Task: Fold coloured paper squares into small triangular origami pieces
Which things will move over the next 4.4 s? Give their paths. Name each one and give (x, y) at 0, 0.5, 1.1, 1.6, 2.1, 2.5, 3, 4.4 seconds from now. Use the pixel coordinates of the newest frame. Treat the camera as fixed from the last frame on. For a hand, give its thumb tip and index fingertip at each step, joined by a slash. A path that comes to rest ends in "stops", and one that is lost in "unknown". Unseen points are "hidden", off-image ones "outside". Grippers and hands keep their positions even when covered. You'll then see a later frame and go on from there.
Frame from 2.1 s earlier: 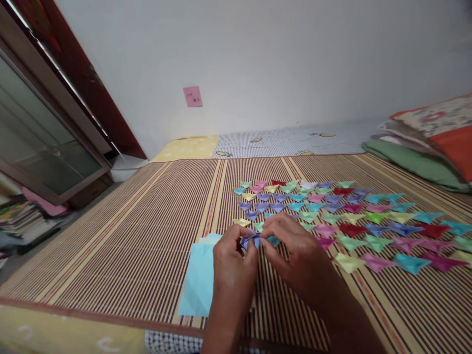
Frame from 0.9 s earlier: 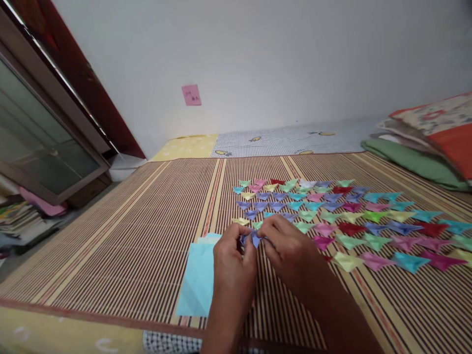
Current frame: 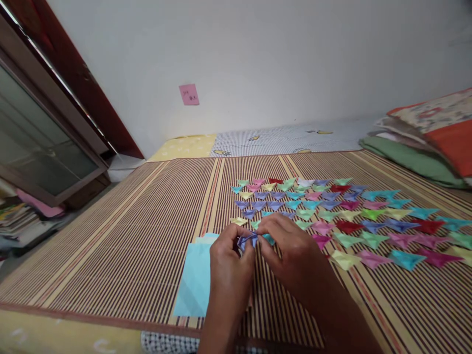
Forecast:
purple origami piece: (248, 240) (248, 244) (259, 238) (260, 240) (263, 237) (261, 239) (259, 239) (253, 237)
left hand: (248, 241)/(254, 242) (249, 243)/(256, 247) (251, 239)/(261, 242) (252, 239)/(261, 244) (259, 240)/(250, 218) (267, 240)/(258, 223) (262, 234)/(259, 229) (257, 240)/(261, 228)
right hand: (265, 234)/(257, 240) (262, 238)/(258, 247) (270, 236)/(269, 241) (272, 237)/(272, 243) (274, 231)/(274, 237) (270, 230)/(271, 238) (269, 236)/(258, 234) (266, 238)/(260, 242)

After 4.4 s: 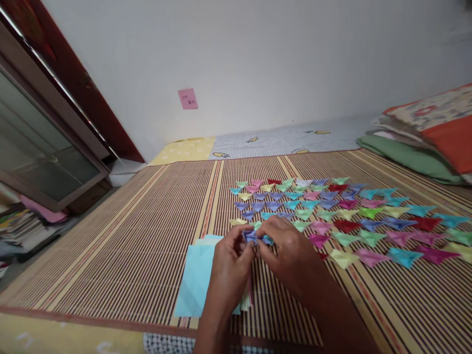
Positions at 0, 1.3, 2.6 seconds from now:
purple origami piece: (251, 237) (253, 241) (238, 240)
left hand: (256, 240)/(259, 228) (256, 236)/(258, 233) (225, 219)/(242, 223)

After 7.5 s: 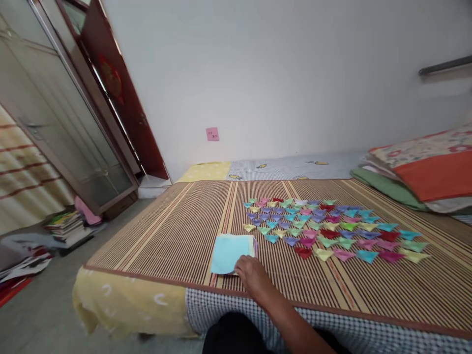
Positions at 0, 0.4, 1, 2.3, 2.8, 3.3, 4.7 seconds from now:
light blue paper square: (231, 254) (241, 264) (280, 336) (289, 312) (287, 322) (279, 330) (278, 327)
right hand: (238, 268)/(236, 275) (263, 268)/(256, 274) outside (329, 333)/(336, 352) (326, 343)/(318, 301) (311, 341)/(305, 341) outside

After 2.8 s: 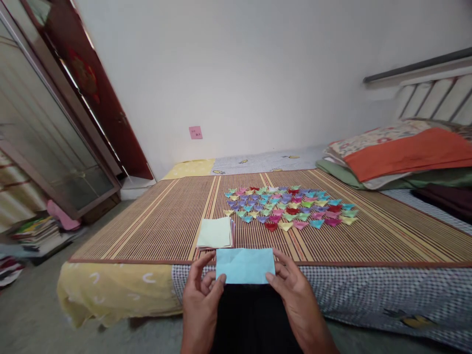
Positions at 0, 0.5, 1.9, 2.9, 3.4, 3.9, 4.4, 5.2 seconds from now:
light blue paper square: (245, 265) (240, 273) (238, 270) (244, 274) (245, 283) (239, 274) (242, 280) (238, 277)
left hand: (226, 271)/(212, 255) (239, 276)/(236, 281) (243, 278)/(245, 287) (242, 280)/(240, 285) (229, 275)/(235, 271) (231, 279)/(224, 263) (244, 286)/(245, 297) (231, 278)/(235, 299)
right hand: (266, 270)/(270, 252) (259, 273)/(259, 279) (258, 281)/(261, 298) (252, 283)/(260, 296) (270, 286)/(256, 291) (256, 289)/(255, 298) (258, 287)/(258, 287) (256, 292)/(267, 315)

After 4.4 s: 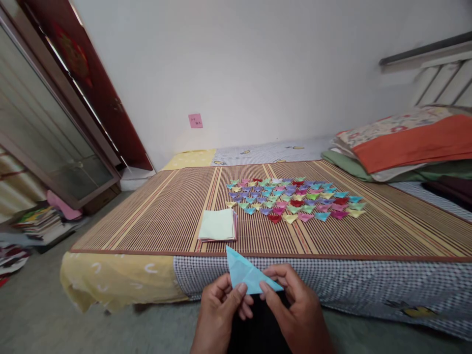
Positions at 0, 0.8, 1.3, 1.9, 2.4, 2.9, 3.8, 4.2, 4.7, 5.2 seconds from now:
light blue paper square: (247, 274) (243, 271) (252, 289) (258, 285) (259, 286) (252, 277) (259, 285) (250, 287) (250, 291) (258, 303)
left hand: (250, 282)/(250, 291) (236, 273)/(239, 293) (241, 275)/(247, 295) (245, 276)/(244, 299) (248, 281)/(246, 305) (252, 278)/(248, 256) (239, 281)/(240, 258) (252, 283)/(245, 279) (249, 280)/(245, 288) (263, 297)/(252, 301)
right hand: (264, 282)/(264, 281) (262, 287)/(273, 310) (251, 271)/(252, 278) (249, 278)/(257, 291) (251, 278)/(256, 292) (262, 275)/(251, 281) (279, 276)/(259, 275) (273, 273)/(260, 259) (258, 278)/(259, 292) (256, 275)/(253, 283)

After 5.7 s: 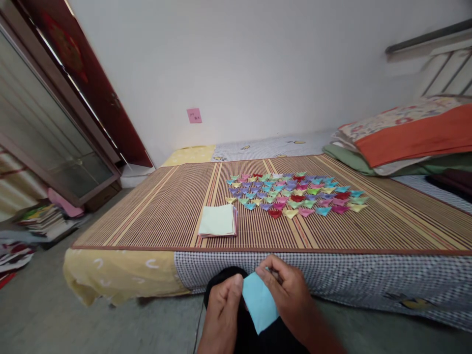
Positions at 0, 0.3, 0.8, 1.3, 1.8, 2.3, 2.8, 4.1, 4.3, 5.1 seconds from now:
light blue paper square: (260, 301) (259, 299) (259, 295) (254, 285) (249, 282) (249, 287) (246, 289) (252, 304) (254, 310) (244, 295)
left hand: (241, 272)/(242, 308) (258, 282)/(253, 294) (256, 282)/(256, 274) (248, 281)/(254, 273) (243, 297)/(245, 266) (243, 296)/(250, 272) (245, 289)/(245, 275) (262, 295)/(248, 308) (265, 302)/(249, 313) (247, 286)/(239, 302)
right hand: (257, 266)/(263, 282) (257, 264)/(261, 279) (255, 262)/(259, 275) (255, 262)/(255, 273) (262, 278)/(253, 269) (259, 282)/(253, 279) (256, 291)/(251, 283) (257, 278)/(263, 295) (257, 274)/(263, 294) (256, 284)/(266, 299)

